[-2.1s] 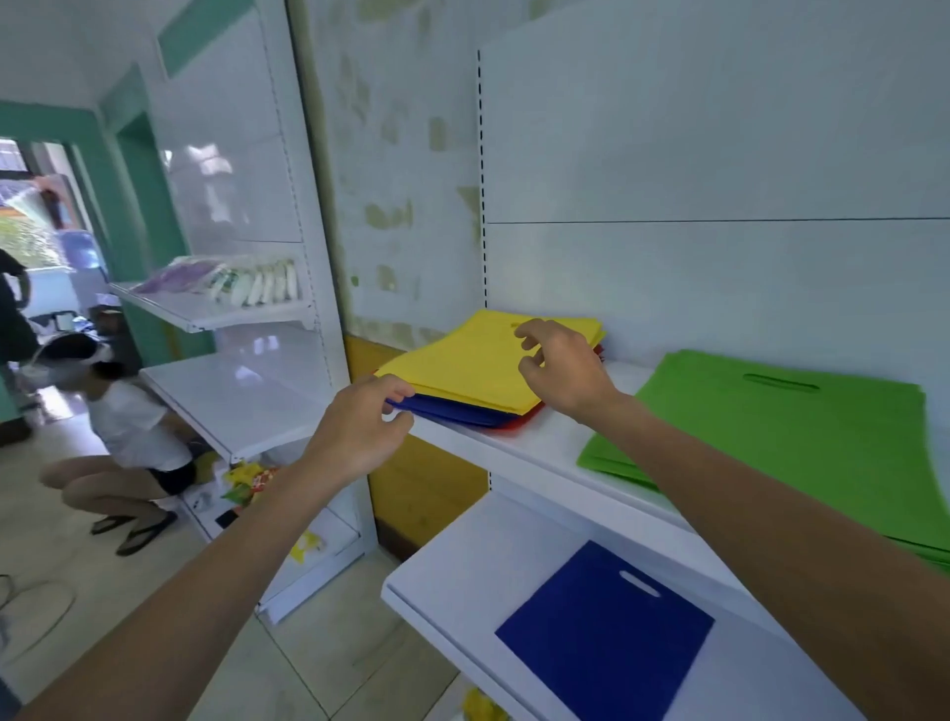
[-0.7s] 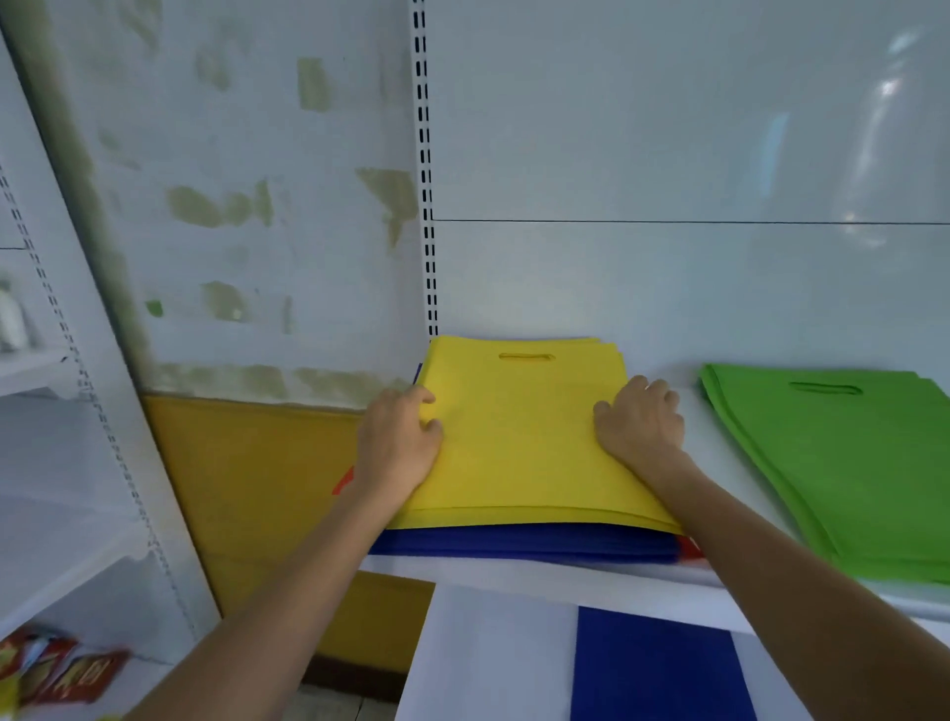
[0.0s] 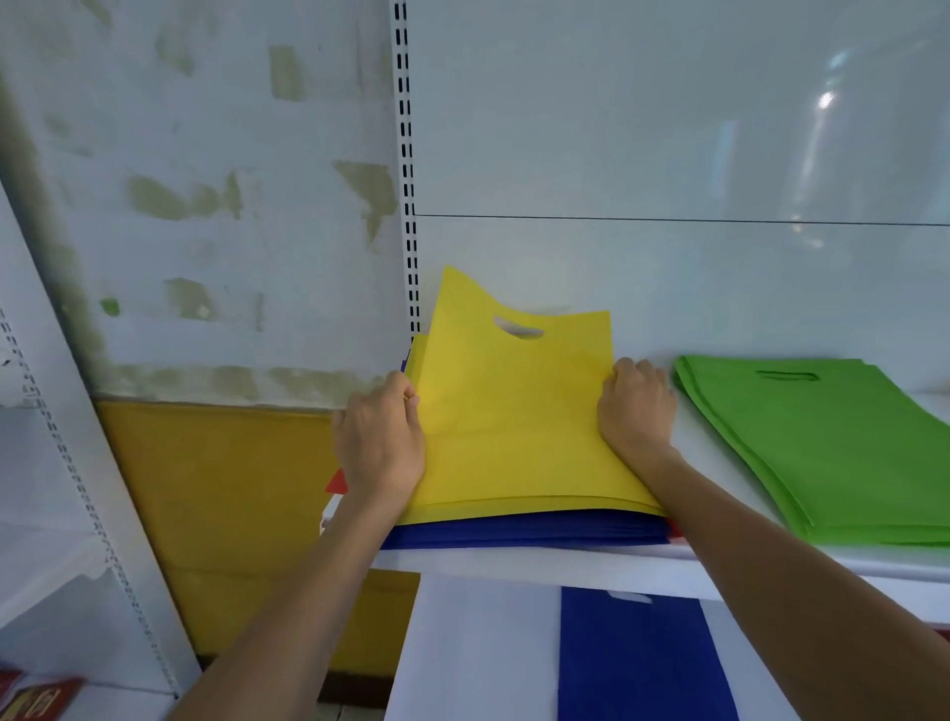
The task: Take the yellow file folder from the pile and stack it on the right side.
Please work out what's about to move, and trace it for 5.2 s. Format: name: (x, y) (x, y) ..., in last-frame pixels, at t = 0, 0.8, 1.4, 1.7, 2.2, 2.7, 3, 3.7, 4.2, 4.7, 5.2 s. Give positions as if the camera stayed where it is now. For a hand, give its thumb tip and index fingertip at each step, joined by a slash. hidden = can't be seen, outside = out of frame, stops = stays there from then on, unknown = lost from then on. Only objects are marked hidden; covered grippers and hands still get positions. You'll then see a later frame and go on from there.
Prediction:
yellow file folder with handle slot: (515, 412) outside outside outside outside outside outside stops
yellow file folder with handle slot: hidden (470, 382) (470, 382) (470, 382) (470, 382) (470, 382) (470, 382) (470, 382) (470, 382) (470, 382) (503, 411)
left hand: (406, 387)/(405, 392) (889, 419)/(873, 383) outside outside outside outside outside outside/(918, 554) (603, 508)/(593, 476) (466, 415)/(466, 399) (429, 406)/(409, 398)
right hand: (625, 380)/(623, 382) outside unknown

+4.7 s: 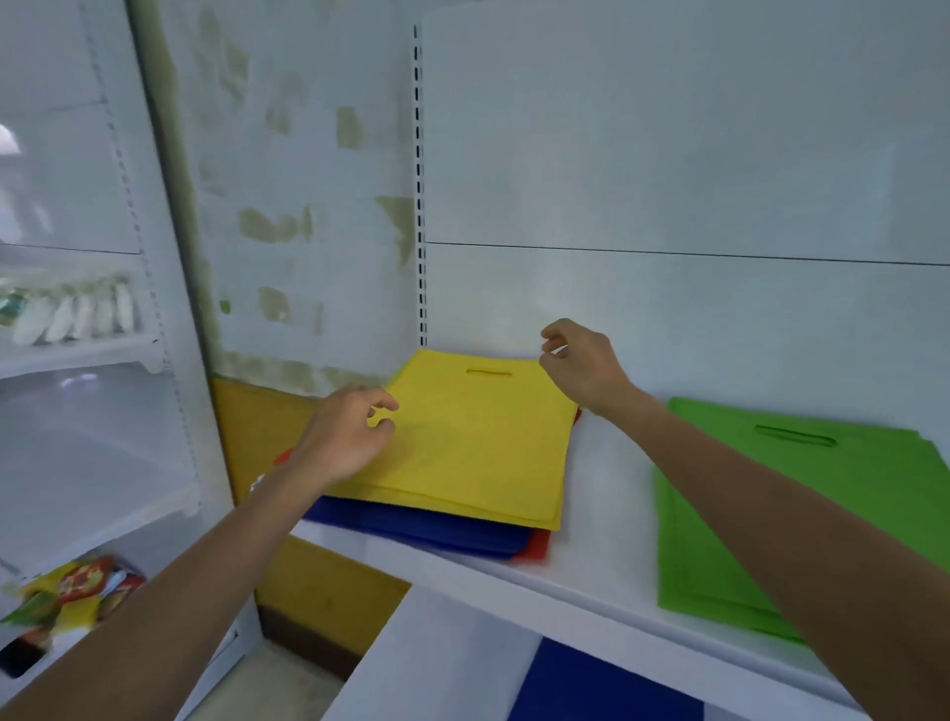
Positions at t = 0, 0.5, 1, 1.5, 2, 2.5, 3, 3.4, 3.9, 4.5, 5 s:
yellow file folder with handle slot: (472, 431) (455, 423) (455, 429) (453, 402) (817, 463) hidden hidden outside outside outside outside
left hand: (388, 416)/(398, 404) (382, 407)/(374, 399) (368, 394)/(368, 382) (359, 383)/(381, 368) (646, 428)/(647, 379) unknown
right hand: (545, 354)/(541, 336) (531, 416)/(575, 413) (558, 424)/(580, 425) (552, 402)/(551, 368) outside unknown

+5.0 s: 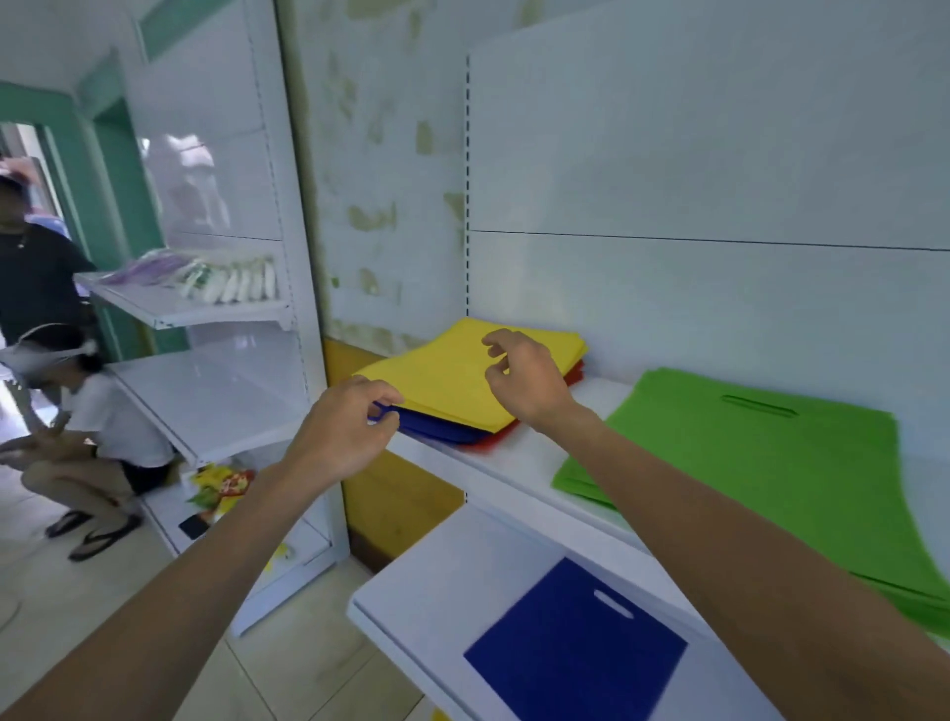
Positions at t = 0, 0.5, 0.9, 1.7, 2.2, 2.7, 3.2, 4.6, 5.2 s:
yellow file folder with handle slot: (468, 369) (468, 369) (468, 374) (480, 369) (530, 340) outside hidden outside outside
left hand: (393, 410)/(404, 399) (376, 363)/(385, 357) (408, 354)/(410, 342) (399, 342)/(402, 345) (431, 312)/(446, 307) outside outside (802, 541)/(785, 493) (391, 437)/(399, 409)
right hand: (497, 367)/(485, 337) (470, 331)/(464, 314) (529, 328)/(545, 321) (541, 364)/(556, 355) (604, 319)/(614, 287) unknown

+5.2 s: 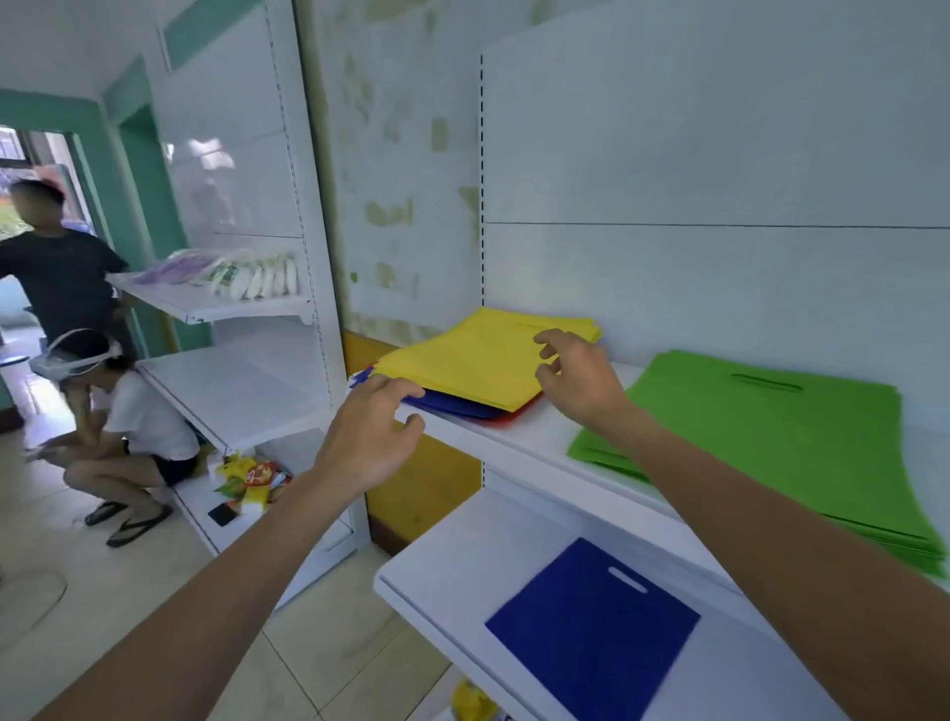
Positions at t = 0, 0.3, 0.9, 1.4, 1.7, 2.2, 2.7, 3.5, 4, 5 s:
yellow file folder with handle slot: (484, 355) (484, 355) (484, 355) (480, 360) (478, 352) (529, 346) outside hidden outside outside
left hand: (416, 409)/(423, 385) (401, 379)/(410, 364) (424, 324)/(427, 328) (424, 336)/(429, 328) (420, 329)/(423, 326) (469, 311)/(480, 310) outside outside outside (562, 437)/(568, 418)
right hand: (544, 365)/(536, 336) (514, 336)/(509, 315) (575, 296)/(586, 290) (552, 360)/(566, 357) (552, 350)/(560, 353) (615, 334)/(630, 303) unknown

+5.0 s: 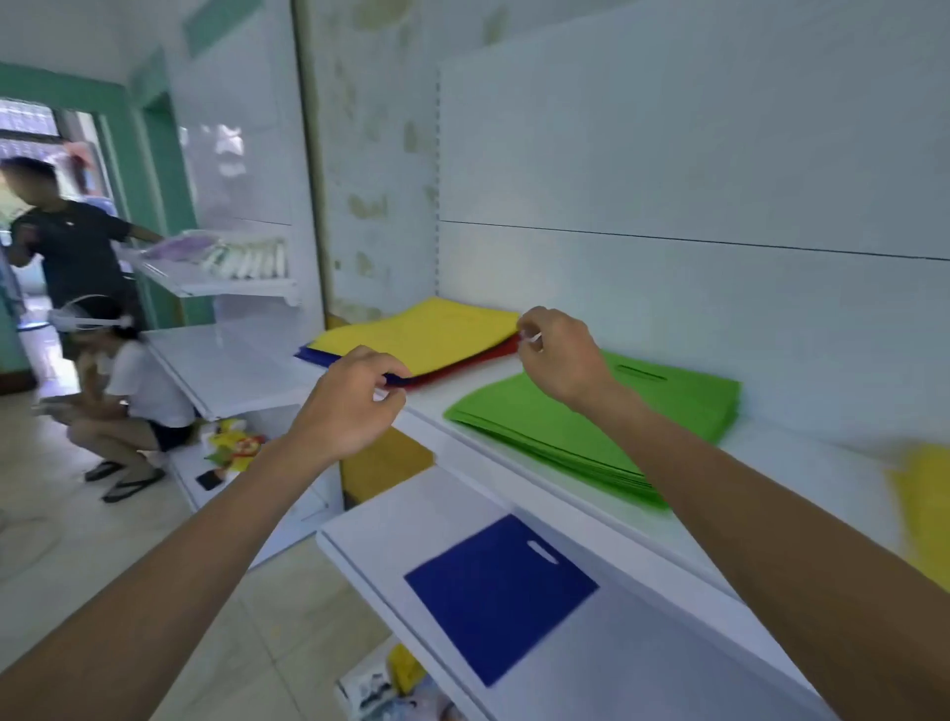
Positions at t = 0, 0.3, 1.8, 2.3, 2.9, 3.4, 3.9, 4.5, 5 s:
yellow file folder with handle slot: (420, 333) (420, 333) (470, 367) (466, 357) (514, 353) outside outside outside outside
left hand: (399, 387)/(411, 374) (309, 349)/(322, 340) (371, 322)/(375, 315) (360, 317)/(373, 316) (379, 304)/(397, 282) (608, 564)/(664, 524) outside outside outside
right hand: (529, 344)/(520, 325) (431, 315)/(428, 295) (465, 343)/(481, 354) (454, 321)/(459, 327) (487, 322)/(509, 303) outside unknown

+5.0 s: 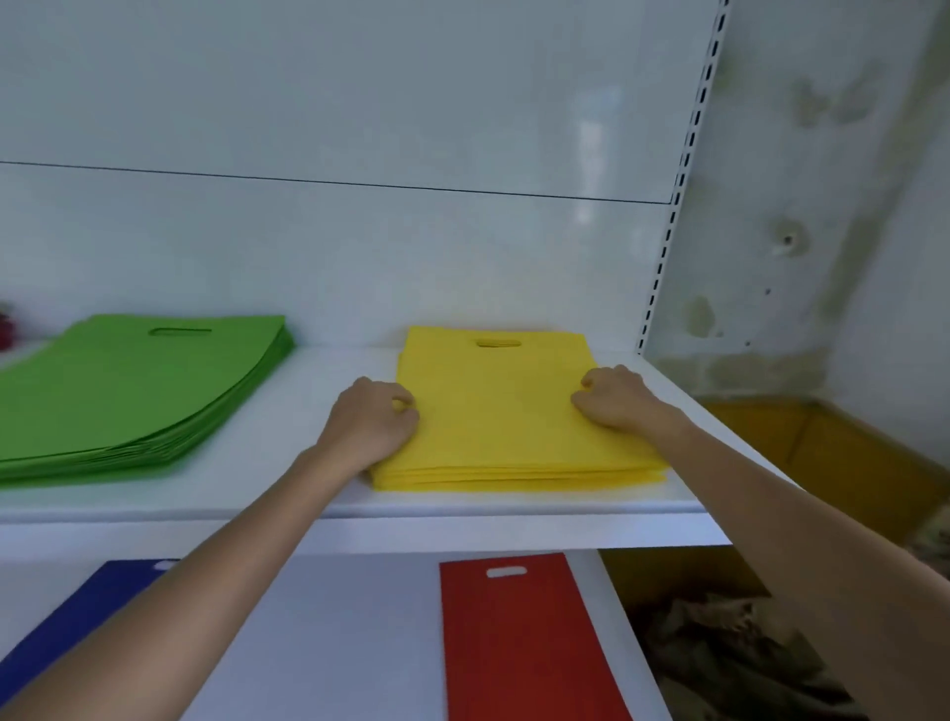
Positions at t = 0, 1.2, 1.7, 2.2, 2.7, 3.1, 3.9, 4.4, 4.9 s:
yellow file folder with handle slot: (502, 400) hidden hidden hidden hidden (514, 358) stops
yellow file folder with handle slot: outside outside outside outside outside outside (224, 558) outside (604, 430)
left hand: (409, 404)/(414, 394) outside outside outside outside outside (7, 467)/(87, 419) (436, 535)/(486, 477) (457, 380)/(476, 346)
right hand: (578, 392)/(584, 386) outside outside outside outside outside (232, 614)/(318, 493) outside (741, 426)/(753, 386)

